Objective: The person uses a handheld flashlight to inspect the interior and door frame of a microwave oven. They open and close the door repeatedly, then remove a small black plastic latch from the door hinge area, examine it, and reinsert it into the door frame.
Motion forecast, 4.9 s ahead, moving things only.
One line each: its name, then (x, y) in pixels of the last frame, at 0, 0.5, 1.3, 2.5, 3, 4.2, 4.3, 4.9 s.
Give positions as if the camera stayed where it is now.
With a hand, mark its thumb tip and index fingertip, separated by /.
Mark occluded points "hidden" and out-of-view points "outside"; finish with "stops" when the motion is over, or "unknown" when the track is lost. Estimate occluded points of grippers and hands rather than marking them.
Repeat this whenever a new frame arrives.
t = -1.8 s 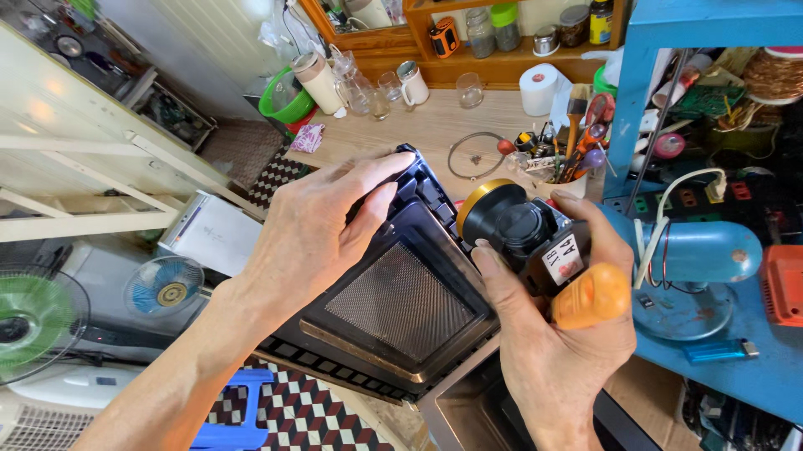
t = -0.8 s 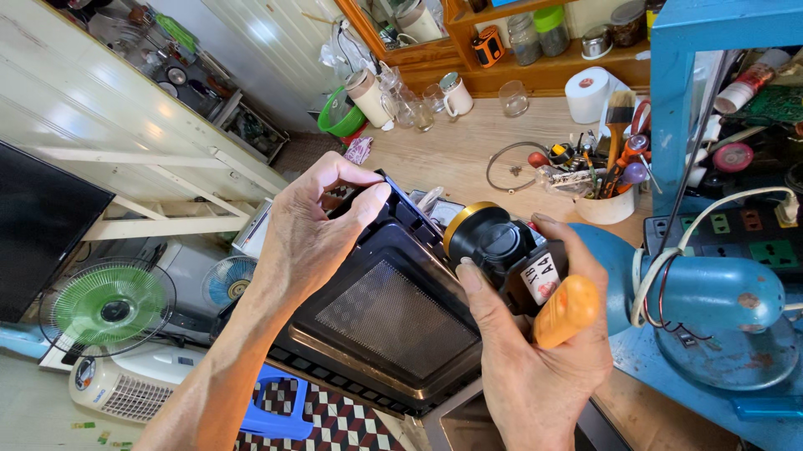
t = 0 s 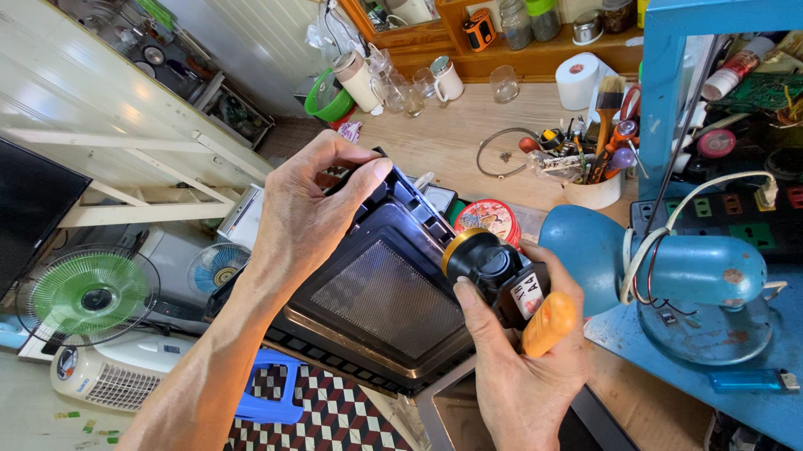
black microwave door: (374, 291) (362, 295) (332, 313) (322, 318) (349, 299) (335, 322) (334, 324) (277, 406)
black flashlight with gold rim: (492, 269) (503, 255) (476, 282) (457, 260) (473, 230) outside outside outside
orange-handled screwdriver: (550, 324) (580, 315) (593, 380) (544, 345) (542, 289) hidden hidden outside
left hand: (383, 169)/(375, 163) (362, 168)/(381, 143) (364, 173)/(383, 170) (346, 211)/(350, 169) (358, 201)/(357, 160) unknown
right hand: (463, 290)/(526, 248) (471, 277)/(543, 231) (441, 307)/(506, 261) (423, 281)/(504, 226) (444, 259)/(518, 203) outside outside outside/(684, 425)

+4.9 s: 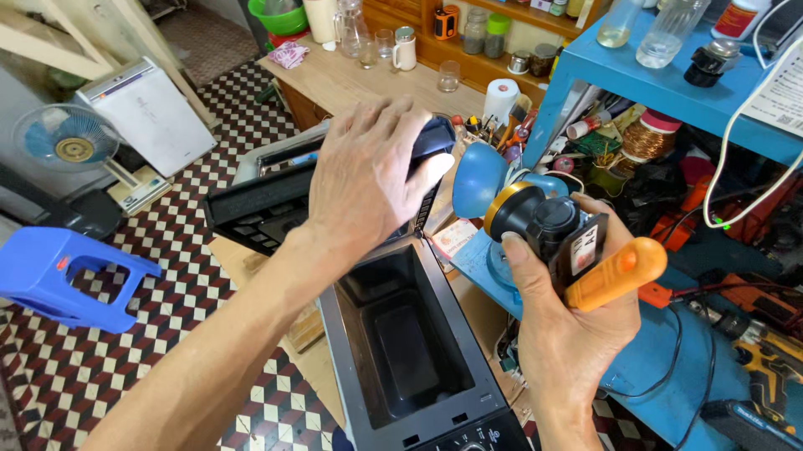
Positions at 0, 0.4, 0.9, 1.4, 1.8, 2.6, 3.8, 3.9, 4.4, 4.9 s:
black microwave door: (314, 200) (329, 244) (328, 257) (341, 261) (344, 263) (351, 278) (350, 284) stops
black flashlight with gold rim: (545, 228) (557, 252) (541, 283) (542, 256) (541, 255) (537, 262) (543, 264) (543, 264) (546, 264) (550, 269)
orange-handled screwdriver: (615, 274) (619, 301) (599, 358) (606, 313) (606, 310) (605, 320) (612, 320) (613, 320) (617, 320) (621, 324)
left hand: (444, 161)/(424, 120) (468, 212)/(440, 170) (458, 222)/(444, 181) (431, 221)/(428, 205) (433, 226)/(430, 211) (436, 244)/(431, 230) (442, 248)/(428, 233) (442, 247)/(429, 232) (441, 250)/(431, 230) (439, 252)/(430, 238)
right hand: (507, 239)/(573, 203) (527, 270)/(594, 231) (509, 309)/(574, 255) (511, 277)/(582, 229) (511, 274)/(583, 229) (509, 282)/(579, 238) (515, 284)/(585, 240) (516, 285)/(586, 240) (518, 285)/(589, 240) (520, 289)/(591, 245)

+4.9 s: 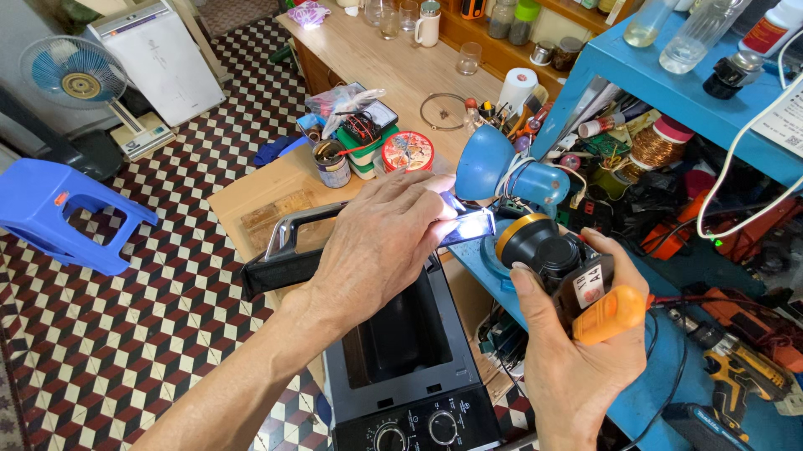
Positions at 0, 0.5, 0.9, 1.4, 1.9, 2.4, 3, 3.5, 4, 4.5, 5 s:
black microwave door: (358, 253) (359, 255) (360, 263) (383, 292) (384, 311) (386, 314) (396, 311) (403, 313) (409, 314) (416, 311) (393, 314)
black flashlight with gold rim: (550, 256) (548, 254) (550, 261) (577, 313) (607, 390) (560, 433) (552, 443) outside outside outside (525, 412)
orange-handled screwdriver: (610, 314) (609, 314) (612, 321) (638, 371) (671, 441) outside outside outside outside outside outside
left hand: (445, 227)/(438, 213) (445, 232)/(440, 213) (451, 244)/(440, 202) (465, 366)/(407, 333) (454, 403)/(420, 369) (448, 408)/(422, 374) (450, 399)/(422, 353) (450, 394)/(423, 346) (458, 390)/(432, 335) (466, 381)/(441, 326) (464, 410)/(444, 379)
right hand: (519, 271)/(593, 237) (518, 270)/(594, 236) (521, 275)/(595, 242) (544, 325)/(614, 303) (575, 397)/(617, 390) (541, 439)/(570, 428) outside/(582, 431) outside/(601, 450) outside outside (496, 427)/(554, 393)

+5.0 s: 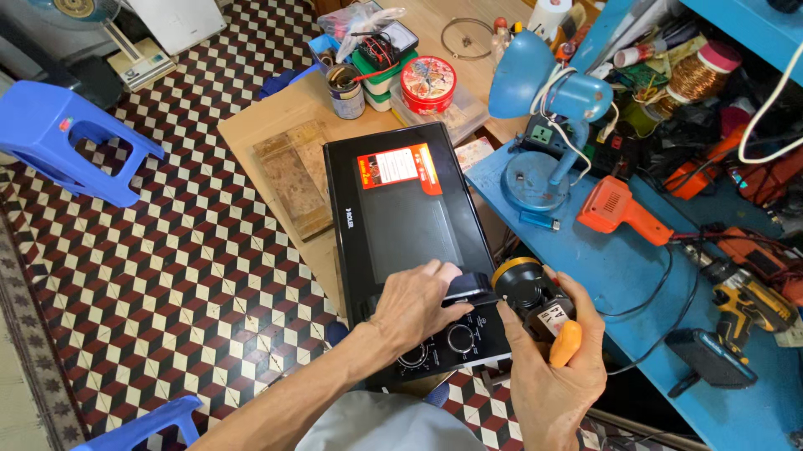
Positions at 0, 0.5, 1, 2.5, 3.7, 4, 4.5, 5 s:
black microwave door: (404, 223) (408, 242) stops
black flashlight with gold rim: (531, 294) (439, 247) (384, 237) (374, 167) outside outside (459, 411) (466, 409)
orange-handled screwdriver: (566, 343) (481, 281) (410, 263) (358, 174) outside outside outside outside
left hand: (469, 307)/(452, 280) (371, 236)/(367, 227) (328, 154)/(345, 146) (400, 190)/(426, 175) (392, 319)/(419, 273) (378, 376)/(397, 331) (387, 361)/(386, 329) (384, 365)/(386, 334)
right hand: (501, 308)/(561, 277) (417, 262)/(462, 225) (365, 247)/(406, 220) (360, 169)/(395, 162) outside outside (440, 407)/(453, 424) (447, 399)/(466, 415)

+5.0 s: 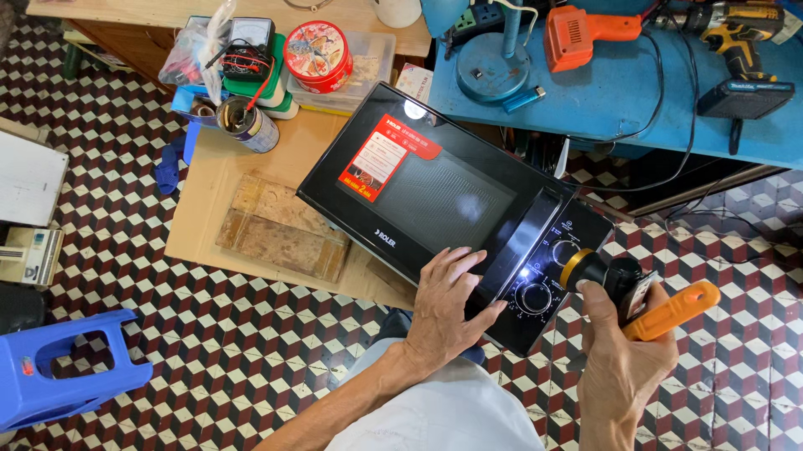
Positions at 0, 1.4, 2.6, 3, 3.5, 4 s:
black microwave door: (433, 197) (419, 182) (268, 18) (254, 18) (256, 9) (255, 1)
black flashlight with gold rim: (606, 281) (533, 200) (310, 112) (295, 75) outside (271, 22)
orange-handled screwdriver: (671, 311) (589, 249) (390, 161) (380, 122) (307, 47) (347, 84)
left hand: (501, 306)/(480, 283) (501, 299)/(476, 266) outside (103, 13)/outside outside outside
right hand: (587, 286)/(608, 284) (505, 221)/(584, 173) (285, 143)/(342, 62) (263, 107)/(323, 23) (202, 42)/outside (242, 65)/outside

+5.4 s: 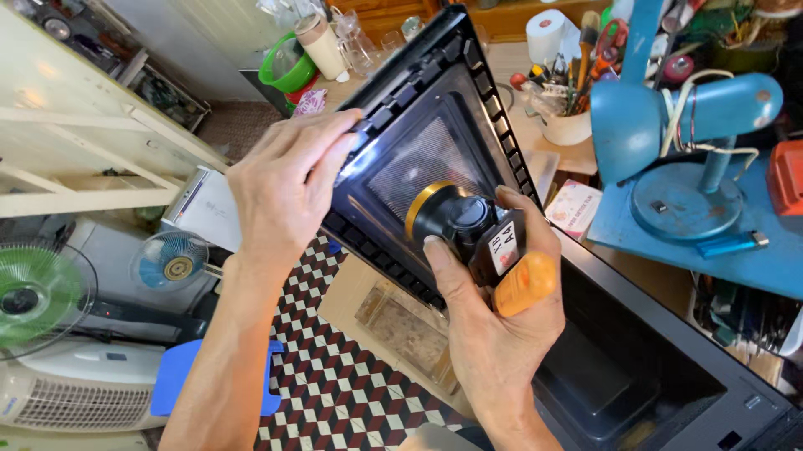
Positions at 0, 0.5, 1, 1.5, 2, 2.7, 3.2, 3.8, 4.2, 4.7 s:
black microwave door: (427, 163) (428, 184) (428, 185) (417, 201) (408, 197) (403, 188) (436, 213) (425, 213) stops
black flashlight with gold rim: (464, 228) (538, 237) (423, 261) (396, 269) (355, 288) (364, 276) (353, 299) (349, 288) (357, 295) (358, 309)
orange-handled screwdriver: (524, 284) (599, 290) (457, 323) (410, 341) (368, 363) (380, 335) (354, 365) (357, 348) (360, 358) (367, 373)
left hand: (352, 137)/(347, 114) (335, 134)/(336, 119) (340, 134)/(349, 108) (362, 144)/(369, 124) (360, 161)/(369, 139) (307, 191)/(316, 130) (307, 177)/(319, 141) (345, 159)/(352, 135) (352, 155)/(358, 122) (350, 149)/(356, 121)
right hand: (437, 252)/(499, 204) (521, 259)/(534, 260) (394, 282)/(456, 250) (361, 276)/(434, 265) (319, 298)/(391, 286) (332, 302)/(409, 267) (337, 338)/(396, 291) (333, 320)/(394, 279) (328, 320)/(398, 294) (325, 330)/(400, 307)

